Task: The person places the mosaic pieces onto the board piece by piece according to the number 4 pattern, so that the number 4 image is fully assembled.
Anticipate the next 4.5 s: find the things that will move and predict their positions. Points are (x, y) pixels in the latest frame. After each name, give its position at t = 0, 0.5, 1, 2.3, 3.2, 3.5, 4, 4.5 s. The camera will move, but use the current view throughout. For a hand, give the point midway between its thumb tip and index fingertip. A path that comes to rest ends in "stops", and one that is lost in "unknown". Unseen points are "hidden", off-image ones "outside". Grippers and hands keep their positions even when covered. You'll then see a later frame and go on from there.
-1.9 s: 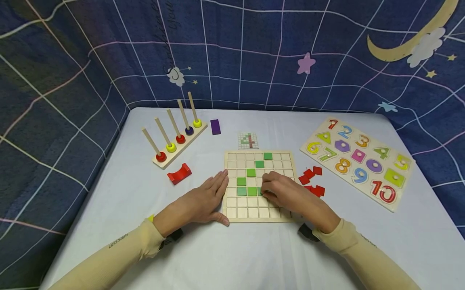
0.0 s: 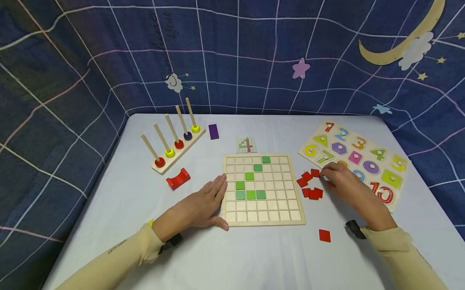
red square mosaic tile: (315, 172) (316, 174) (315, 176) (268, 170) stops
right hand: (315, 180) (311, 183) (308, 178) (262, 172) (260, 177) (266, 175) (292, 178) (301, 182)

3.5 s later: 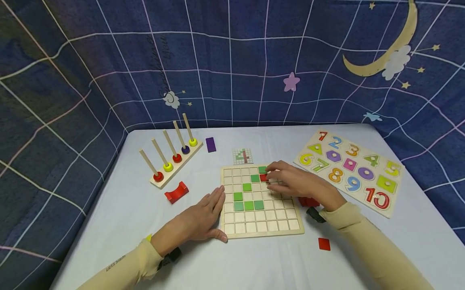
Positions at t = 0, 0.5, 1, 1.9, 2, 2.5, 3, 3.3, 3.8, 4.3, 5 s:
red square mosaic tile: (303, 185) (303, 185) (303, 185) (301, 183) (297, 183) (282, 183) (269, 185) (266, 186) stops
right hand: (263, 184) (288, 185) (297, 190) (296, 186) (293, 185) (277, 184) (264, 187) (260, 189) (262, 189) (265, 189) (287, 190)

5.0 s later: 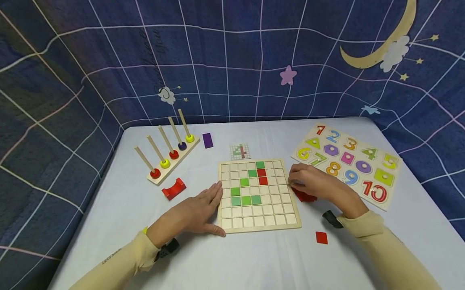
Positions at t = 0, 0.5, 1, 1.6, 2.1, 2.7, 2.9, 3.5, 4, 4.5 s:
red square mosaic tile: hidden (297, 189) (297, 187) (285, 186) (266, 188) stops
right hand: (285, 186) (292, 191) (293, 190) (279, 189) (261, 190) (259, 190) (258, 190) (264, 189) (283, 192) (305, 204)

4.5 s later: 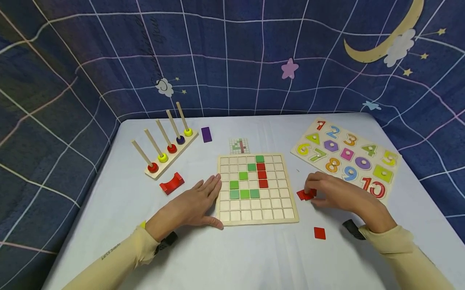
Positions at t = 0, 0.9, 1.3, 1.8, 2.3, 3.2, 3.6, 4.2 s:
red square mosaic tile: (302, 195) (292, 188) (274, 188) (264, 193) stops
right hand: (304, 200) (289, 192) (272, 191) (263, 195) (262, 196) (278, 194) (294, 199) (296, 198)

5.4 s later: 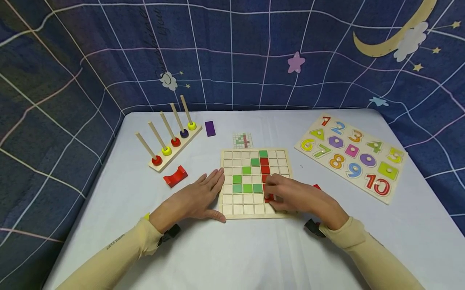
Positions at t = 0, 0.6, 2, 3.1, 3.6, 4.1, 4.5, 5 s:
red square mosaic tile: (316, 188) (316, 188) (317, 192) (304, 195) (303, 195) (296, 197) (278, 205) (269, 208)
right hand: (265, 200) (267, 201) (310, 198) (300, 198) (298, 201) (292, 199) (273, 207) (267, 211)

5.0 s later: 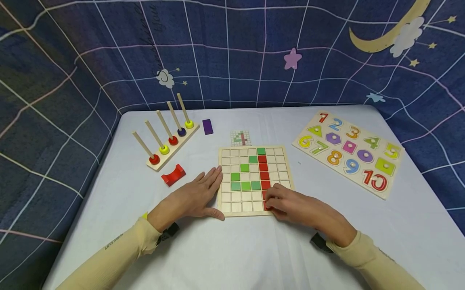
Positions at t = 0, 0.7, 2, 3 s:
red square mosaic tile: hidden hidden (318, 225) (288, 195)
right hand: (266, 208) (267, 210) (315, 232) (286, 200)

